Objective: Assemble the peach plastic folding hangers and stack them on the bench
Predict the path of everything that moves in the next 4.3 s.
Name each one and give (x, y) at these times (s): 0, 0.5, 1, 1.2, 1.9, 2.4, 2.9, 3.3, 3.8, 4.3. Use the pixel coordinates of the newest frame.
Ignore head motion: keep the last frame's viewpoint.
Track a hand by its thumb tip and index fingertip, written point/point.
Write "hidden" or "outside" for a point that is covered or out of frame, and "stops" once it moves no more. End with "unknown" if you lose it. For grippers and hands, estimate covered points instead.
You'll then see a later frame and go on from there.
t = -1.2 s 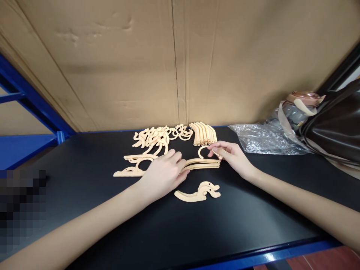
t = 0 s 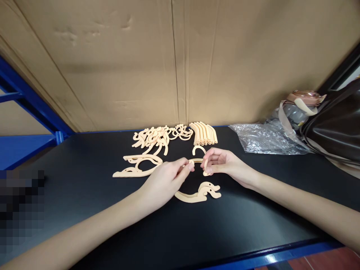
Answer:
peach plastic hanger hook: (202, 150) (211, 151) (208, 154) (208, 154) (207, 154) (209, 153) (210, 150) (211, 150) (216, 152) (175, 144)
peach curved hanger arm: (190, 164) (189, 180) (195, 177) (196, 177) (196, 177) (197, 176) (197, 174) (197, 173) (194, 170) (154, 189)
left hand: (194, 165)/(190, 177) (191, 181)/(191, 186) (195, 181)/(196, 184) (195, 180)/(197, 181) (197, 179)/(199, 178) (196, 177)/(198, 176) (193, 176)/(198, 170) (193, 176)/(198, 170) (192, 172)/(197, 169) (181, 166)/(179, 160)

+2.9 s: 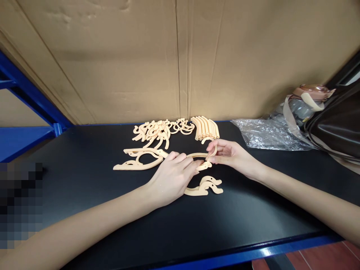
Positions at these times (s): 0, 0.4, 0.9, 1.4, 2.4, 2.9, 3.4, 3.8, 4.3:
peach plastic hanger hook: (213, 143) (214, 143) (219, 145) (177, 137) (178, 143) (186, 147) stops
peach curved hanger arm: (199, 167) (199, 167) (196, 164) (155, 181) (158, 189) (161, 195) (161, 194) (164, 194) (172, 189)
peach curved hanger arm: (198, 154) (198, 154) (198, 154) (200, 155) (200, 161) (201, 166) (200, 170) (201, 176) (203, 175)
left hand: (195, 170)/(200, 164) (195, 170)/(200, 164) (194, 166)/(198, 162) (183, 159)/(181, 153) (179, 159)/(187, 156) (187, 168)/(194, 163) (186, 168)/(194, 166) (189, 172)/(191, 175) (188, 171)/(195, 163)
right hand: (209, 160)/(208, 153) (208, 161)/(209, 155) (207, 161)/(206, 157) (207, 157)/(203, 152) (208, 161)/(201, 161) (204, 168)/(205, 167) (204, 170)/(206, 169) (203, 179)/(212, 174) (202, 179)/(219, 178)

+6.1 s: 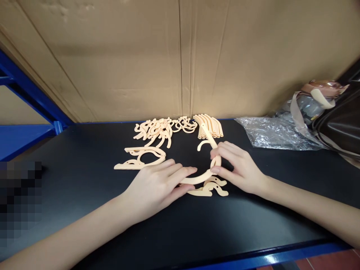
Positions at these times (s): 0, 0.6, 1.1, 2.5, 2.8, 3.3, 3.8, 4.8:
peach plastic hanger hook: (207, 143) (212, 140) (206, 159) (211, 161) (210, 159) (210, 159) (213, 164) hidden
peach curved hanger arm: (194, 180) (200, 166) (202, 169) (208, 171) (202, 171) (202, 171) (207, 171) (200, 174)
peach curved hanger arm: (210, 138) (212, 132) (202, 152) (204, 157) (206, 156) (206, 156) (203, 158) (201, 155)
peach notched hanger end piece: (208, 183) (208, 183) (208, 183) (202, 185) (195, 170) (200, 180) (188, 170) (185, 173)
left hand: (192, 185)/(194, 171) (178, 164)/(190, 161) (188, 171)/(195, 169) (192, 183)/(196, 183) (181, 165)/(185, 168) (199, 187)/(192, 187) (184, 175)/(180, 184) (197, 179)/(177, 184)
right hand: (210, 168)/(213, 163) (217, 152)/(215, 140) (217, 153)/(206, 152) (215, 159)/(208, 158) (211, 174)/(207, 167) (211, 181)/(204, 178) (210, 172)/(210, 171) (205, 177)/(203, 175)

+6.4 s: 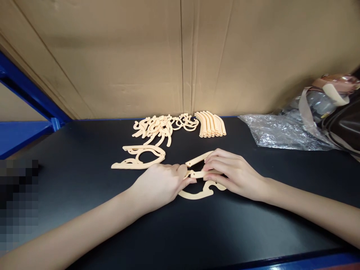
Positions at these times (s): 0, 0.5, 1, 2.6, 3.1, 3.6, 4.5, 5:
peach curved hanger arm: (200, 175) (200, 178) (200, 178) (202, 171) (202, 172) (211, 171) (220, 186) (216, 190)
peach curved hanger arm: (201, 157) (202, 157) (202, 156) (204, 155) (204, 156) (206, 155) (215, 150) (212, 150)
peach notched hanger end piece: (187, 173) (188, 180) (188, 179) (176, 169) (176, 169) (176, 169) (194, 167) (199, 172)
right hand: (206, 177)/(205, 177) (205, 178)/(205, 178) (206, 178)/(205, 178) (207, 174)/(207, 172) (207, 175)/(207, 172) (218, 152)/(211, 148) (225, 152)/(221, 150) (221, 156)/(216, 152)

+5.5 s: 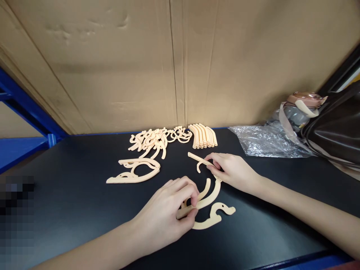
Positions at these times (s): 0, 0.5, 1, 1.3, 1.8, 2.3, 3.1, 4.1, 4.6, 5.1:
peach plastic hanger hook: (199, 166) (195, 172) (189, 186) (189, 187) (187, 189) (185, 188) hidden hidden hidden hidden
peach curved hanger arm: (207, 200) (198, 192) (178, 209) (172, 215) (185, 169) (189, 168) (173, 173) (174, 171) stops
peach curved hanger arm: (203, 161) (200, 169) (198, 199) (193, 202) (191, 198) (191, 195) (199, 195) (200, 192) (201, 190) (201, 187)
peach notched hanger end piece: (201, 194) (193, 185) (186, 177) (189, 174) (192, 171) (193, 170) hidden hidden hidden hidden
peach notched hanger end piece: (213, 218) (213, 218) (213, 218) (213, 218) (211, 217) (225, 182) (220, 182) (219, 179) (218, 183) (217, 182)
left hand: (189, 208)/(192, 210) (179, 182)/(186, 181) (181, 185)/(188, 186) (184, 184)/(190, 186) (174, 180)/(192, 178) (175, 177)/(192, 180) (204, 200)/(197, 202) (206, 198)/(202, 197) (204, 196)/(203, 195) (204, 192)/(201, 195)
right hand: (209, 166)/(206, 163) (205, 173)/(201, 168) (203, 188)/(194, 184) (202, 189)/(197, 185) (224, 215)/(225, 210) (222, 180)/(221, 187) (224, 187)/(226, 187) (221, 183)/(215, 188) (219, 185)/(220, 194) (219, 183)/(213, 190)

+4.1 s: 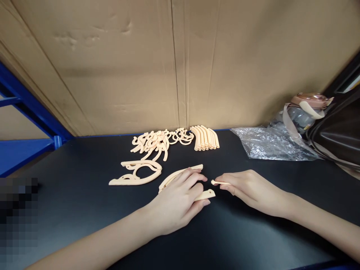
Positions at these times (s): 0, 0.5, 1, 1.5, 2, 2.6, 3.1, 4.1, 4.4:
peach notched hanger end piece: (222, 183) (220, 186) (219, 186) (216, 191) (218, 187) (219, 189) (220, 190) (221, 196) (222, 201)
right hand: (223, 186)/(217, 191) (221, 188)/(223, 197) (222, 187)/(215, 193) (218, 194)/(215, 200) (220, 188)/(218, 198) (222, 195)/(217, 197) (222, 194)/(215, 195) (224, 201)/(214, 188) (225, 207)/(215, 192)

